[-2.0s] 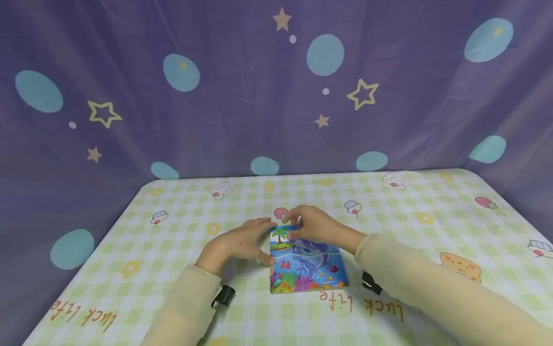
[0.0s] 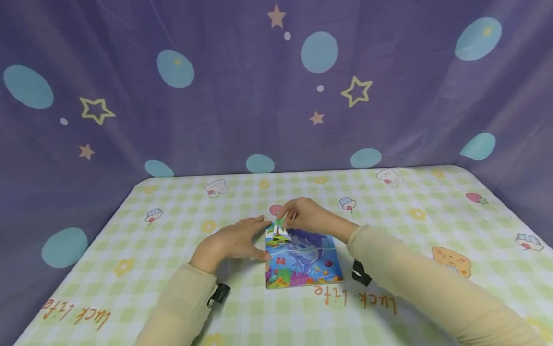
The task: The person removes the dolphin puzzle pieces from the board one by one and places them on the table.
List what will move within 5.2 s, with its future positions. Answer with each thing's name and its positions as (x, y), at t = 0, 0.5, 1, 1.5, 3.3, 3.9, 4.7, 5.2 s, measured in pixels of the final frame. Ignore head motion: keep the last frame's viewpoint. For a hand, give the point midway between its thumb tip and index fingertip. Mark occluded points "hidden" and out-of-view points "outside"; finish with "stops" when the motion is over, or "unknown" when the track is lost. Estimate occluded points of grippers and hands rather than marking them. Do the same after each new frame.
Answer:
palm tree puzzle piece: (278, 229) (285, 219) (299, 210) (312, 202) (336, 194) stops
right hand: (275, 223) (280, 213) (293, 203) (307, 194) (333, 192) (330, 192) (305, 204) (288, 216)

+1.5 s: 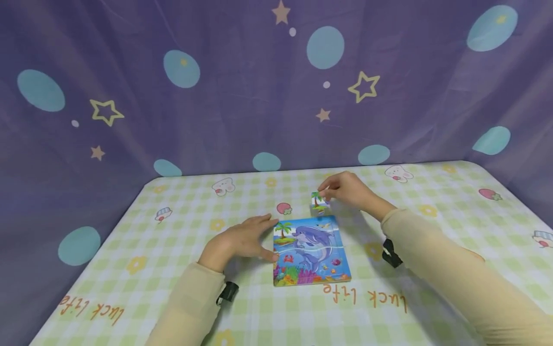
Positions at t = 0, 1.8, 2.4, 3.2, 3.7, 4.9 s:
palm tree puzzle piece: (319, 200) (344, 192) stops
right hand: (314, 193) (341, 189) (337, 189) (312, 202) (295, 214) (288, 235)

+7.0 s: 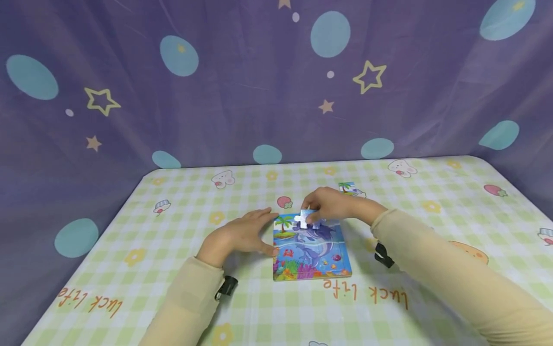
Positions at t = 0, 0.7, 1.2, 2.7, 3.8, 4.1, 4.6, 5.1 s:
dolphin head puzzle piece: (308, 218) (326, 208) (345, 201) (372, 184) (371, 185) (372, 187) hidden hidden
right hand: (298, 220) (316, 208) (335, 201) (361, 182) (361, 182) (360, 179) (346, 180) (331, 192)

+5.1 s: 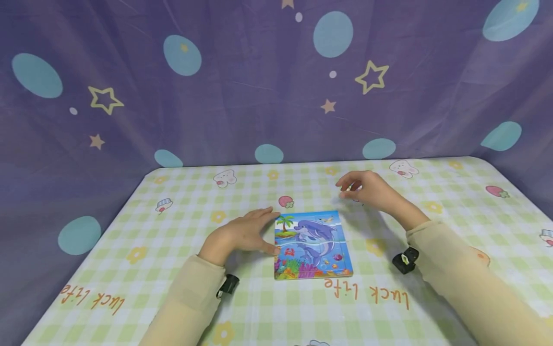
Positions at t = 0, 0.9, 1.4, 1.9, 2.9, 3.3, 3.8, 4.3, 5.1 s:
seagull and dolphin fin puzzle piece: (328, 222) (328, 222) (328, 222) (329, 221) (327, 221) (327, 217) (335, 208) (350, 198) (371, 188)
right hand: (333, 191) (316, 221) (318, 226) (318, 226) (319, 217) (320, 213) (330, 203) (344, 194) (367, 180)

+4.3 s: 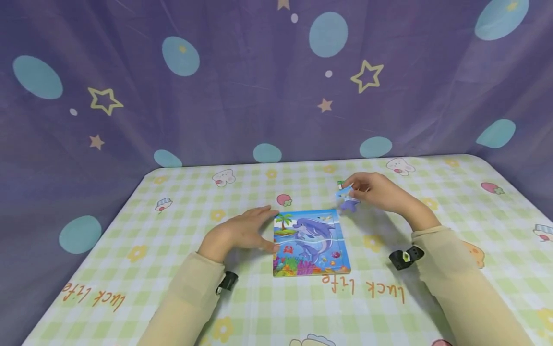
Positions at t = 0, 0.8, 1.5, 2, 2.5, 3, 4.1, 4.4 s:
seagull and dolphin fin puzzle piece: (347, 196) (368, 186) (385, 181) (391, 184) (394, 183) (393, 185) hidden hidden
right hand: (340, 191) (364, 178) (382, 176) (391, 177) (392, 179) (394, 184) (354, 177) (342, 180)

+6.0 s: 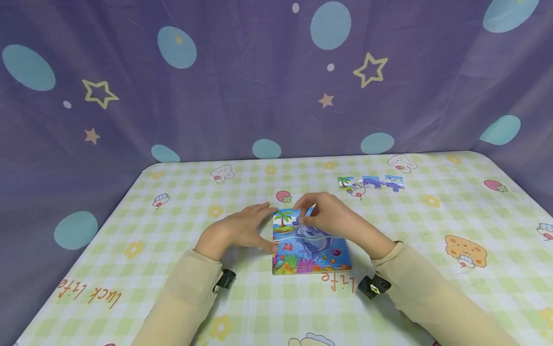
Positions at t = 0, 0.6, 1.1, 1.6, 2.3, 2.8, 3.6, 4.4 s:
blue puzzle piece with red fish: (285, 241) (285, 241) (285, 242) (285, 242) (287, 242) (287, 242) (287, 242) (298, 234)
right hand: (291, 217) (286, 232) (286, 235) (285, 237) (286, 232) (284, 231) (285, 231) (295, 225)

